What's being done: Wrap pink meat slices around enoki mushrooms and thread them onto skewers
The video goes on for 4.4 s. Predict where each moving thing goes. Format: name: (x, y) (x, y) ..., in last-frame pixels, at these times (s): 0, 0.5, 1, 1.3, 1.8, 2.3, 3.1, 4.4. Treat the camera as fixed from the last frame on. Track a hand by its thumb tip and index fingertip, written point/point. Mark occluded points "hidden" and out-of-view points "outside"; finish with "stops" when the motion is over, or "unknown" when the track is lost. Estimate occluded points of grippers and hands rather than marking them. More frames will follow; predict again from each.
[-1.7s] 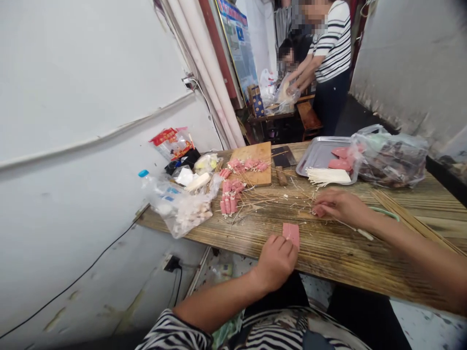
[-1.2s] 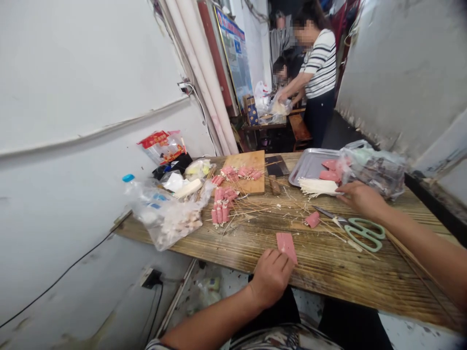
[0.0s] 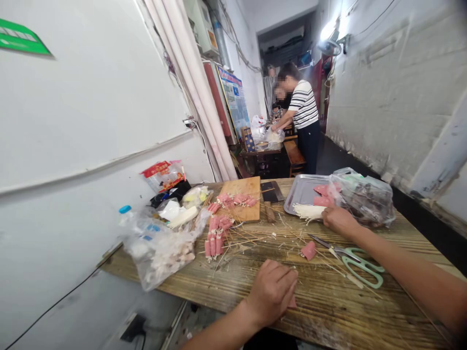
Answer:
small bunch of enoki mushrooms: hidden hidden (317, 204) (322, 197) (305, 229) (302, 251) (294, 275) (304, 275)
left hand: (295, 282)/(299, 276) (320, 254)/(322, 251) (334, 237)/(327, 220) (331, 233)/(327, 226) (313, 228)/(312, 231) (290, 253)/(295, 251) (284, 273)/(287, 269) (305, 298)/(292, 285)
right hand: (325, 219)/(326, 221) (325, 217)/(327, 220) (326, 213)/(329, 221) (328, 207)/(330, 215) (305, 228)/(303, 232) (298, 260)/(292, 246) (295, 288)/(309, 290) (301, 281)/(299, 272)

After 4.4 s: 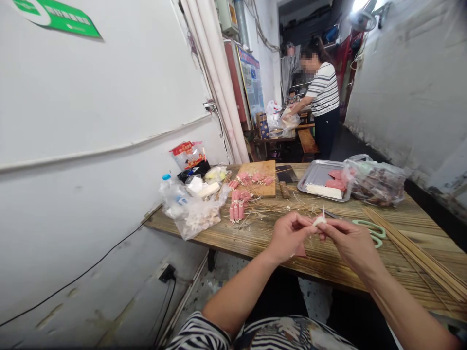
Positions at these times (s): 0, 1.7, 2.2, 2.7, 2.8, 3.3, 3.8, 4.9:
pink meat slice: (300, 250) (294, 237) stops
small bunch of enoki mushrooms: (320, 222) (296, 247) hidden hidden hidden hidden hidden hidden
left hand: (321, 230)/(309, 229) (297, 255)/(298, 251) (296, 245)/(297, 249) (294, 244)/(295, 247) (294, 244)/(295, 248) (293, 242)/(295, 248) (298, 248)/(295, 249) (297, 247)/(295, 246)

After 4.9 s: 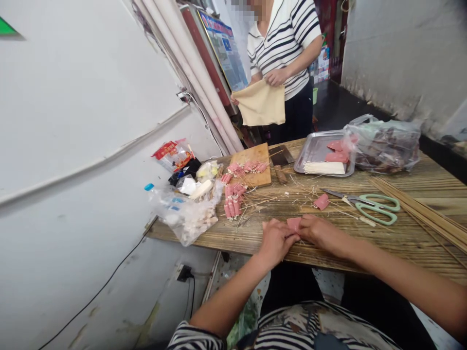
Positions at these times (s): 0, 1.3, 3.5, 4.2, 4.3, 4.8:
left hand: (300, 237)/(298, 236) (301, 232)/(301, 236) (300, 232)/(297, 231) (299, 228)/(299, 232) (298, 229)/(299, 232) (295, 230)/(298, 225)
right hand: (296, 236)/(299, 241) (300, 235)/(298, 237) (303, 230)/(299, 236) (298, 230)/(299, 231) (300, 231)/(299, 232) (293, 224)/(301, 231)

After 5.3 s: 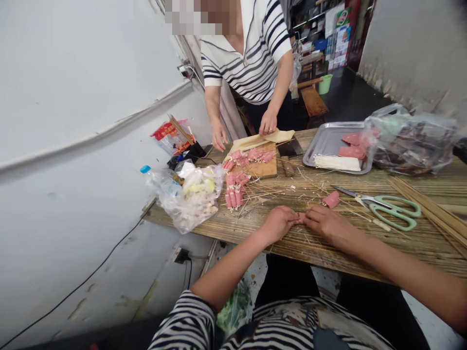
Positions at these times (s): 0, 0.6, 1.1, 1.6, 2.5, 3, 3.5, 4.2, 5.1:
pink meat slice: (301, 218) (302, 217) (302, 215) (302, 214) (305, 212) (310, 211) (304, 212) stops
left hand: (304, 221)/(304, 225) (303, 222)/(302, 220) (305, 218)/(305, 219) (302, 215)/(303, 210) (310, 215)/(307, 211) (304, 214)/(312, 210) (307, 213)/(311, 213) stops
right hand: (307, 224)/(304, 226) (301, 220)/(304, 225) (304, 218)/(302, 218) (302, 214)/(303, 220) (307, 215)/(299, 216) unknown

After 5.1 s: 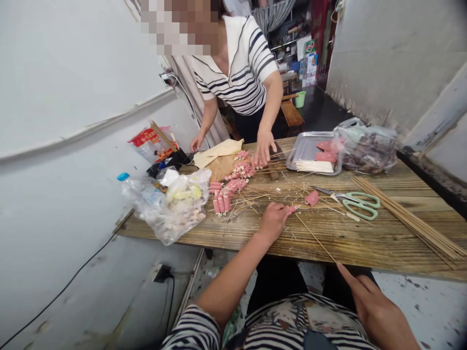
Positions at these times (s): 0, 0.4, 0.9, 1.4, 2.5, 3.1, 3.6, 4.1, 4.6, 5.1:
bare bamboo skewer: (317, 240) (317, 239) (316, 238) (314, 237) (306, 227) (311, 227) (311, 229) hidden hidden hidden
skewer with pink meat rolls: (312, 198) (312, 198) (312, 198) (312, 198) (312, 198) (312, 198) (312, 198) (312, 198) (314, 198) (320, 235)
right hand: (356, 291)/(339, 262) (352, 289)/(338, 261) (351, 287)/(336, 260) (349, 285)/(334, 257) (334, 253)/(315, 234) (338, 247)/(323, 237) (339, 252)/(322, 239) (407, 225)/(401, 222) (341, 207)/(336, 211) (349, 250)/(339, 251)

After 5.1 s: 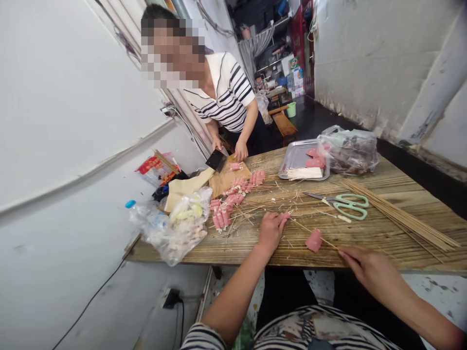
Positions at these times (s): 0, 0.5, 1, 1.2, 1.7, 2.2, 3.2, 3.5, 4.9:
pink meat slice: (285, 217) (286, 217) (285, 217) (284, 217) (285, 217) (285, 217) (284, 217) (288, 212) (303, 204)
skewer with pink meat rolls: (314, 240) (312, 240) (310, 239) (308, 238) (304, 234) (299, 231) (289, 222) (292, 217) (312, 207)
left hand: (287, 218)/(289, 216) (287, 218)/(289, 217) (287, 217)/(289, 216) (288, 217)/(289, 217) (287, 217)/(289, 216) (287, 218)/(288, 216) (291, 223)/(289, 214) (289, 221)/(292, 209) (285, 233)/(285, 237)
right hand: (342, 252)/(334, 254) (339, 250)/(335, 257) (336, 250)/(332, 256) (334, 249)/(332, 258) (330, 246)/(328, 255) (324, 243)/(322, 252) (312, 232)/(308, 236) (316, 226)/(313, 233) (330, 235)/(338, 241)

